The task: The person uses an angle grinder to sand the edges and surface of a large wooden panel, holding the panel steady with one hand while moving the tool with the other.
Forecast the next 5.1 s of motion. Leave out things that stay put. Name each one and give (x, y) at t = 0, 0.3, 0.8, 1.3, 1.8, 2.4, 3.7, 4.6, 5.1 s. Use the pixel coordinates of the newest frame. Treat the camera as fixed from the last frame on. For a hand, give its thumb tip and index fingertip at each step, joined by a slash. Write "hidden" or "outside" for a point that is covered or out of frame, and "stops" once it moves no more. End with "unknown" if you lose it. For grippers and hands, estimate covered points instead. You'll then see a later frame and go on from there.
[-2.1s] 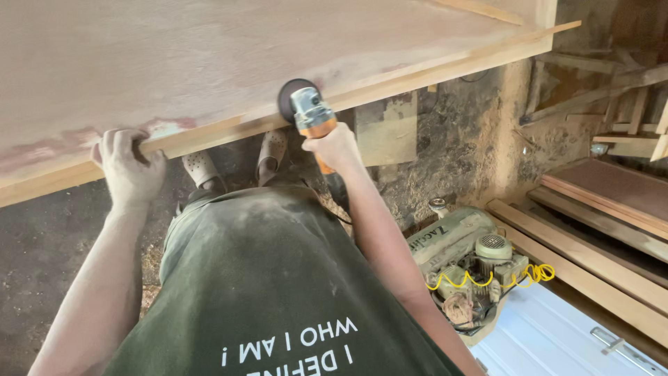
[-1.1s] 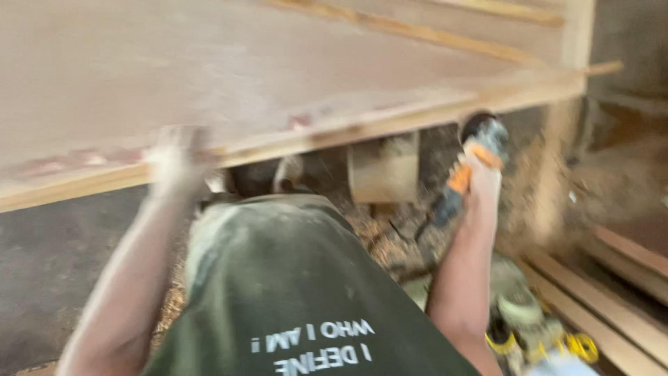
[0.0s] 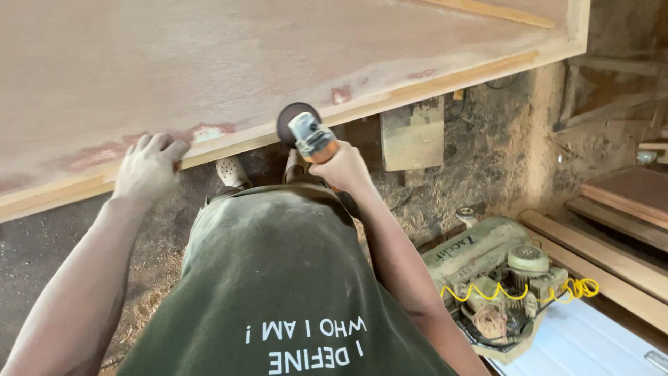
orange and grey angle grinder: (315, 144) (318, 141) (397, 118) (472, 101) (473, 100) (380, 118) (468, 117) (397, 123) (461, 103)
long thin wooden strip: (141, 166) (162, 160) (191, 151) (182, 159) (179, 158) (168, 159) (185, 147) (140, 160) (143, 164)
left hand: (181, 163)/(187, 147) (216, 155)/(209, 136) (260, 136)/(255, 127) (237, 146)/(233, 138) (239, 144)/(237, 132) (246, 141)/(241, 129) (304, 121)/(296, 97) (216, 140)/(217, 130) (207, 146)/(208, 136)
right hand: (314, 170)/(320, 160) (315, 164)/(323, 151) (388, 136)/(395, 130) (458, 112)/(460, 104) (459, 108)/(462, 99) (370, 137)/(376, 129) (453, 128)/(455, 118) (387, 139)/(392, 132) (447, 112)/(449, 106)

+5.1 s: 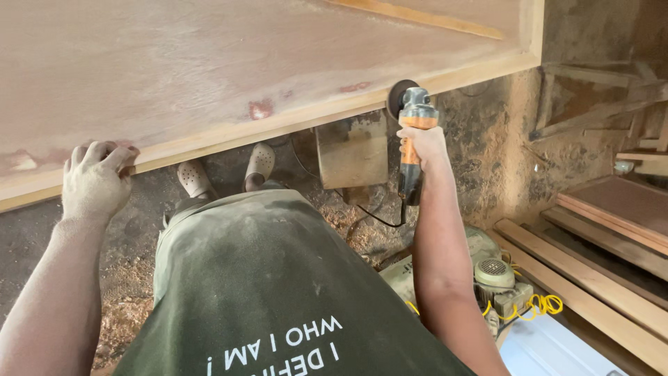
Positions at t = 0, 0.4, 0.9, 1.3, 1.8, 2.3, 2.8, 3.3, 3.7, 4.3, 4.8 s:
orange and grey angle grinder: (416, 125) (392, 120) (370, 128) (424, 143) (319, 165) (264, 172) (245, 186) (175, 196) (135, 194) (290, 163) (380, 143)
long thin wooden strip: (47, 186) (51, 187) (54, 178) outside outside outside (35, 175) (51, 182) (31, 186) (79, 175) (103, 176)
left hand: (130, 166)/(133, 154) (130, 169)/(132, 158) (126, 169)/(126, 159) (107, 170)/(112, 151) outside (114, 164)/(117, 151) (17, 185)/(2, 170) (58, 177)/(57, 174) (51, 179)/(47, 176) (76, 177)/(70, 175) (74, 185)/(63, 182)
right hand: (401, 134)/(405, 127) (376, 132)/(381, 125) (360, 149)/(365, 140) (408, 146)/(413, 135) (306, 176)/(310, 159) (249, 188)/(254, 175) (229, 202)/(235, 191) (160, 219)/(175, 204) (125, 220)/(148, 202) (275, 178)/(282, 173) (364, 155)/(368, 146)

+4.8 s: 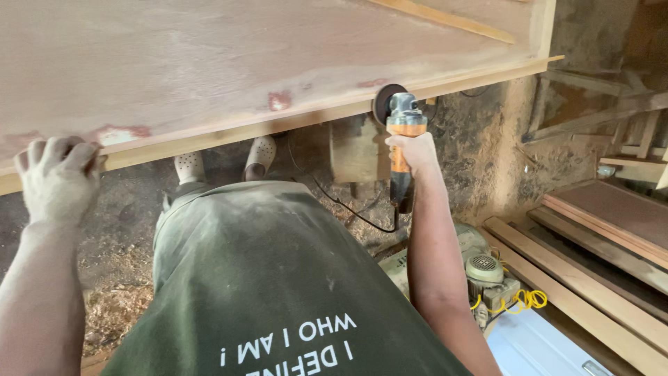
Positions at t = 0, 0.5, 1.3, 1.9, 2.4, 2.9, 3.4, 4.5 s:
orange and grey angle grinder: (405, 131) (463, 115) (307, 161) (334, 146) (413, 127) (467, 117) (466, 161) (268, 166)
long thin wooden strip: (130, 153) (125, 149) (61, 143) (80, 145) (113, 144) (107, 142) (80, 148) outside
left hand: (103, 160)/(91, 156) (70, 162)/(61, 159) (189, 125)/(188, 119) (188, 132)/(188, 125) (188, 133)/(187, 127) (179, 135)/(176, 128) (170, 140)/(161, 116) (121, 135)/(118, 128)
right hand: (389, 142)/(393, 134) (449, 120)/(451, 114) (292, 180)/(302, 173) (321, 161)/(330, 153) (397, 138)/(400, 131) (452, 121)/(455, 115) (455, 162)/(460, 153) (251, 185)/(257, 175)

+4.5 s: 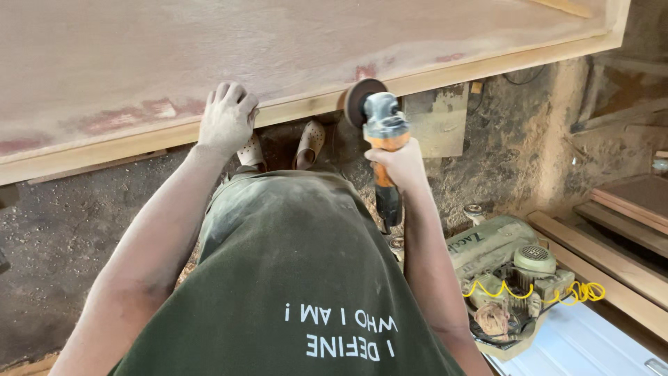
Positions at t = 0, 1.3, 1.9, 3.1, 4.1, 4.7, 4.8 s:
orange and grey angle grinder: (386, 138) (441, 113) (482, 96) (337, 112) (548, 86) (462, 125) (440, 125)
long thin wooden strip: (162, 126) (226, 117) (216, 120) (183, 115) (217, 119) (199, 131) (195, 128)
left hand: (258, 110)/(256, 104) (264, 110)/(258, 109) (252, 116)/(246, 116) (249, 110)/(246, 102) (237, 119)/(227, 118) (336, 96)/(338, 91) (308, 102)/(308, 97)
right hand: (370, 155)/(374, 147) (426, 124)/(430, 117) (467, 105)/(468, 96) (327, 132)/(337, 124) (533, 89)/(534, 84) (446, 137)/(448, 125) (427, 137)/(429, 129)

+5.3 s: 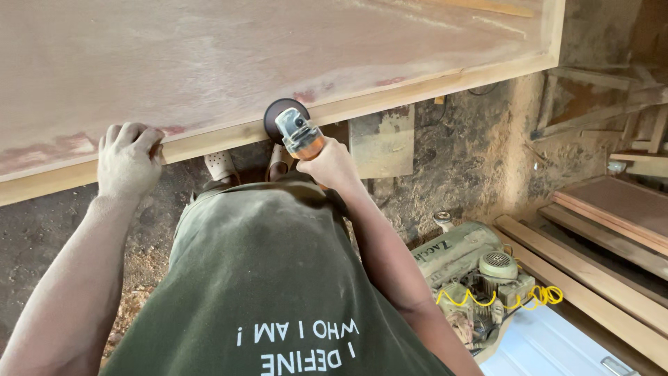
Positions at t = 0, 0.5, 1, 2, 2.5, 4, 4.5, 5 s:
orange and grey angle grinder: (306, 144) (375, 127) (447, 108) (428, 149) (396, 168) (428, 157) (357, 149) (327, 154)
long thin wooden strip: (99, 157) (105, 154) (114, 152) (78, 140) (24, 144) outside (32, 76) (85, 104)
left hand: (158, 148)/(160, 140) (143, 153)/(138, 145) (119, 154)/(125, 156) (118, 129)/(116, 126) (116, 128)/(106, 112) outside outside (43, 114)/(47, 122)
right hand: (302, 167)/(311, 155) (365, 146)/(371, 138) (432, 118)/(434, 109) (414, 154)/(415, 141) (383, 174)/(384, 161) (408, 165)/(412, 141) (343, 164)/(343, 145) (311, 167)/(313, 148)

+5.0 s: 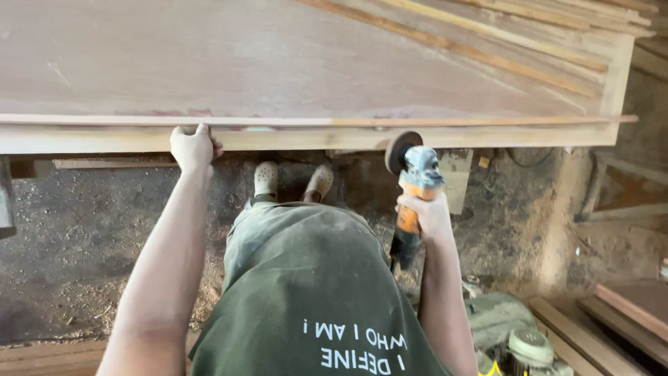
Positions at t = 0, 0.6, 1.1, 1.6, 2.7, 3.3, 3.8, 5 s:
orange and grey angle grinder: (417, 191) (378, 182) (329, 164) (393, 156) (463, 148) (368, 146) (408, 154) (471, 181)
long thin wooden strip: (230, 121) (255, 139) (252, 139) (267, 139) (270, 138) (256, 128) (260, 136) (292, 140)
left hand: (201, 124)/(200, 130) (251, 147)/(247, 134) (245, 145)/(242, 134) (257, 145)/(252, 139) (256, 144)/(251, 139) (253, 136)/(247, 128) (250, 143)/(244, 138) (358, 141)/(360, 129)
right hand: (402, 200)/(405, 184) (361, 195)/(366, 188) (322, 183)/(333, 173) (382, 171)/(389, 165) (449, 158)/(452, 147) (356, 162)/(364, 156) (397, 168)/(402, 164) (458, 185)/(461, 177)

